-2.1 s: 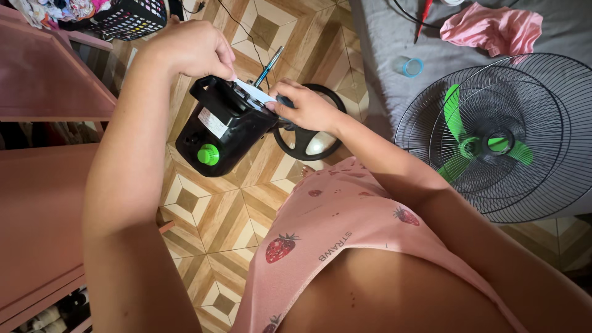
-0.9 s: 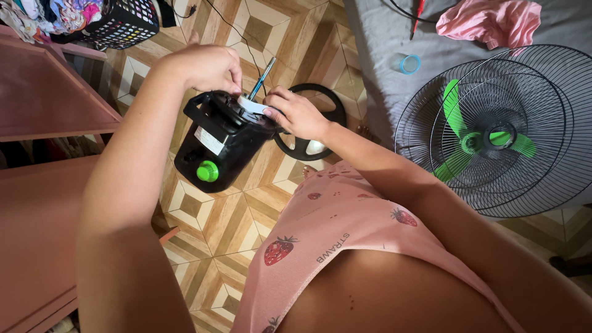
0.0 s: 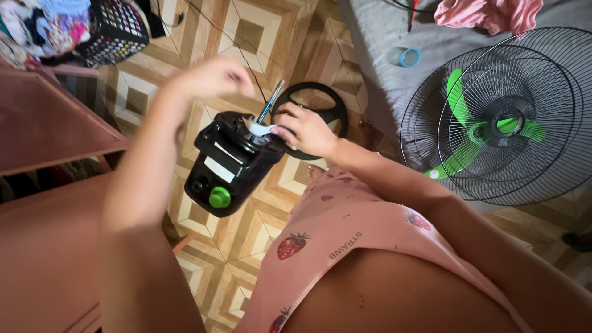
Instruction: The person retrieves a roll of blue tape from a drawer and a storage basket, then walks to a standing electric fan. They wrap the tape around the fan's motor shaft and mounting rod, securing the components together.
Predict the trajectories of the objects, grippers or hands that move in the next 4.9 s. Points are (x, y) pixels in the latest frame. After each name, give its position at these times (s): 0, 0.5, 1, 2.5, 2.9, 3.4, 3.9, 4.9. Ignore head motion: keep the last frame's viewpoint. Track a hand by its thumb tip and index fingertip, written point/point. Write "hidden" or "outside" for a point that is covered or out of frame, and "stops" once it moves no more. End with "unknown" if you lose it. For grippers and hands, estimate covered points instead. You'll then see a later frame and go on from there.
blue spool of white tape: (265, 130) (295, 121) (348, 117) (348, 160) (333, 176) (320, 177) (313, 141) (310, 151)
left hand: (247, 93)/(250, 92) (272, 216)/(279, 207) (317, 117)/(328, 112) (365, 166)/(343, 144) (361, 174)/(330, 155) (335, 166)/(321, 152) (323, 128)/(300, 130) (304, 138)/(296, 143)
right hand: (273, 133)/(274, 125) (306, 126)/(307, 123) (355, 125)/(354, 119) (321, 126)/(320, 128) (327, 134)/(323, 128) (294, 105)/(290, 97) (242, 72)/(237, 68) (210, 85)/(209, 84)

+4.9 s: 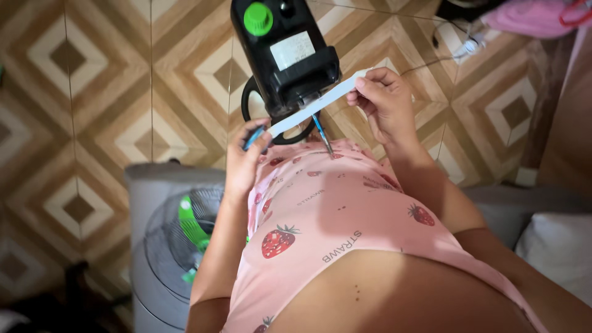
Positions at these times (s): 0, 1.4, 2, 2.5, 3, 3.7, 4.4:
blue spool of white tape: (253, 138) (238, 141) (235, 129) (236, 124) (239, 119) (250, 118) (259, 121)
left hand: (268, 136)/(267, 123) (256, 143)/(237, 118) (250, 130)/(233, 107) (250, 121)/(235, 99) (254, 117)/(239, 95) (263, 115)/(250, 96) (273, 116)/(260, 100)
right hand: (362, 82)/(364, 80) (355, 84)/(355, 77) (354, 85)/(355, 74) (352, 75)/(352, 65) (353, 74)/(356, 59) (357, 79)/(364, 56) (356, 85)/(353, 67)

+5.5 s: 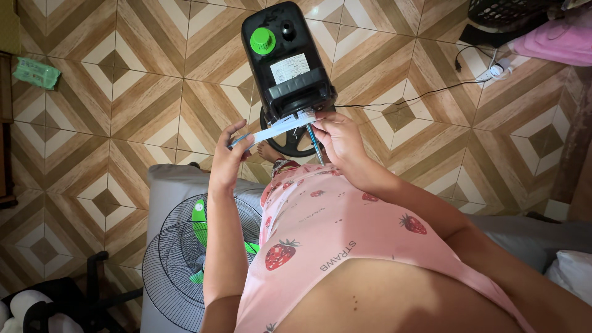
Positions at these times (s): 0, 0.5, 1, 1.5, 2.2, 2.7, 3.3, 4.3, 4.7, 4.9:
blue spool of white tape: (239, 141) (240, 140) (242, 140) (252, 137) (285, 130) (296, 125) (304, 120) (311, 123) stops
left hand: (251, 138)/(244, 123) (252, 137)/(246, 122) (253, 136)/(247, 122) (263, 136)/(257, 123) (297, 125)/(292, 122) (307, 120)/(308, 116) (316, 117)/(318, 114) stops
right hand: (320, 122)/(317, 118) (323, 130)/(318, 120) (330, 133)/(311, 122) (337, 120)/(319, 124) (336, 120)/(321, 123) (330, 124)/(319, 124) (323, 120)/(318, 121) (328, 115)/(320, 117) (333, 116)/(329, 111) (320, 128)/(325, 111)

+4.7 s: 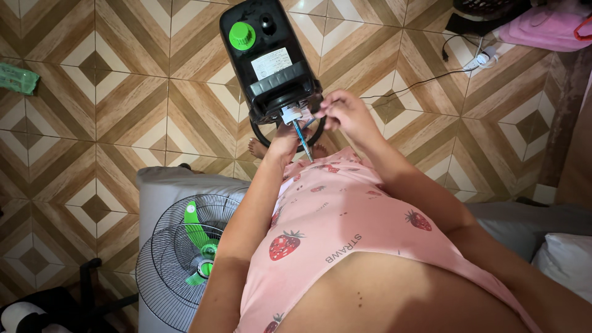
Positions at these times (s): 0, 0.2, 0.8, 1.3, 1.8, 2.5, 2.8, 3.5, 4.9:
blue spool of white tape: (309, 121) (310, 121) (315, 122) (316, 122) (326, 111) (342, 99) (337, 108) (337, 102) (343, 92)
left hand: (307, 114)/(309, 112) (308, 115)/(309, 113) (313, 116)/(314, 112) (313, 112)/(317, 112) (283, 127)/(283, 125) (279, 137)/(293, 110) stops
right hand: (328, 111)/(323, 105) (316, 124)/(319, 106) (314, 127)/(310, 110) (313, 116)/(308, 105) (317, 111)/(315, 104) (325, 107)/(328, 98) (328, 113)/(325, 107) (329, 120)/(323, 106) (336, 109)/(334, 99)

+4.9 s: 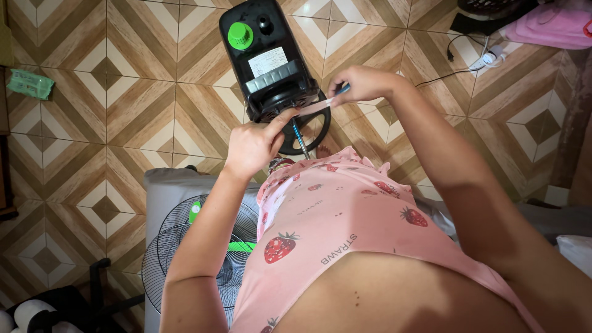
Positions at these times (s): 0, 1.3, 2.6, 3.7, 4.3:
blue spool of white tape: (342, 90) (352, 71) (349, 98) (356, 70) (358, 67)
left hand: (281, 133)/(293, 107) (284, 110)/(299, 80) (251, 116)/(268, 94) (259, 116)/(276, 92) (275, 113)/(277, 94)
right hand: (335, 107)/(333, 98) (340, 51)/(334, 61) (336, 91)/(333, 98) (341, 56)/(338, 63) (344, 49)/(340, 57)

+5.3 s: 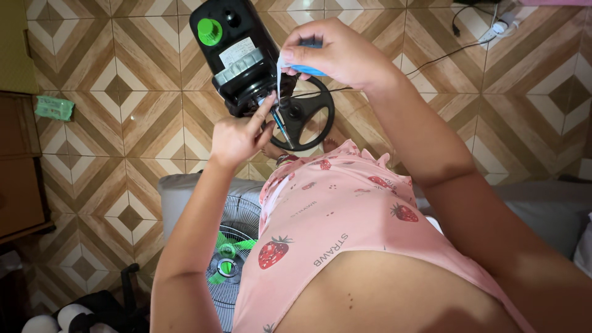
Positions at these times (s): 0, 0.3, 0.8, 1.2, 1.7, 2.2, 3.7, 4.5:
blue spool of white tape: (307, 65) (301, 63) (318, 62) (342, 62) (358, 62) (350, 64) (311, 64) (232, 88)
left hand: (270, 124)/(272, 95) (267, 125)/(272, 100) (254, 125)/(269, 120) (248, 113)/(268, 115) (246, 117)/(260, 116) (262, 104)/(266, 105) (264, 95)/(268, 100) (265, 96)/(270, 105)
right hand: (284, 54)/(282, 60) (280, 57)/(277, 60) (296, 50)/(292, 55) (323, 48)/(320, 54) (342, 41)/(339, 46) (333, 44)/(327, 49) (289, 66)/(287, 69) (226, 100)/(234, 96)

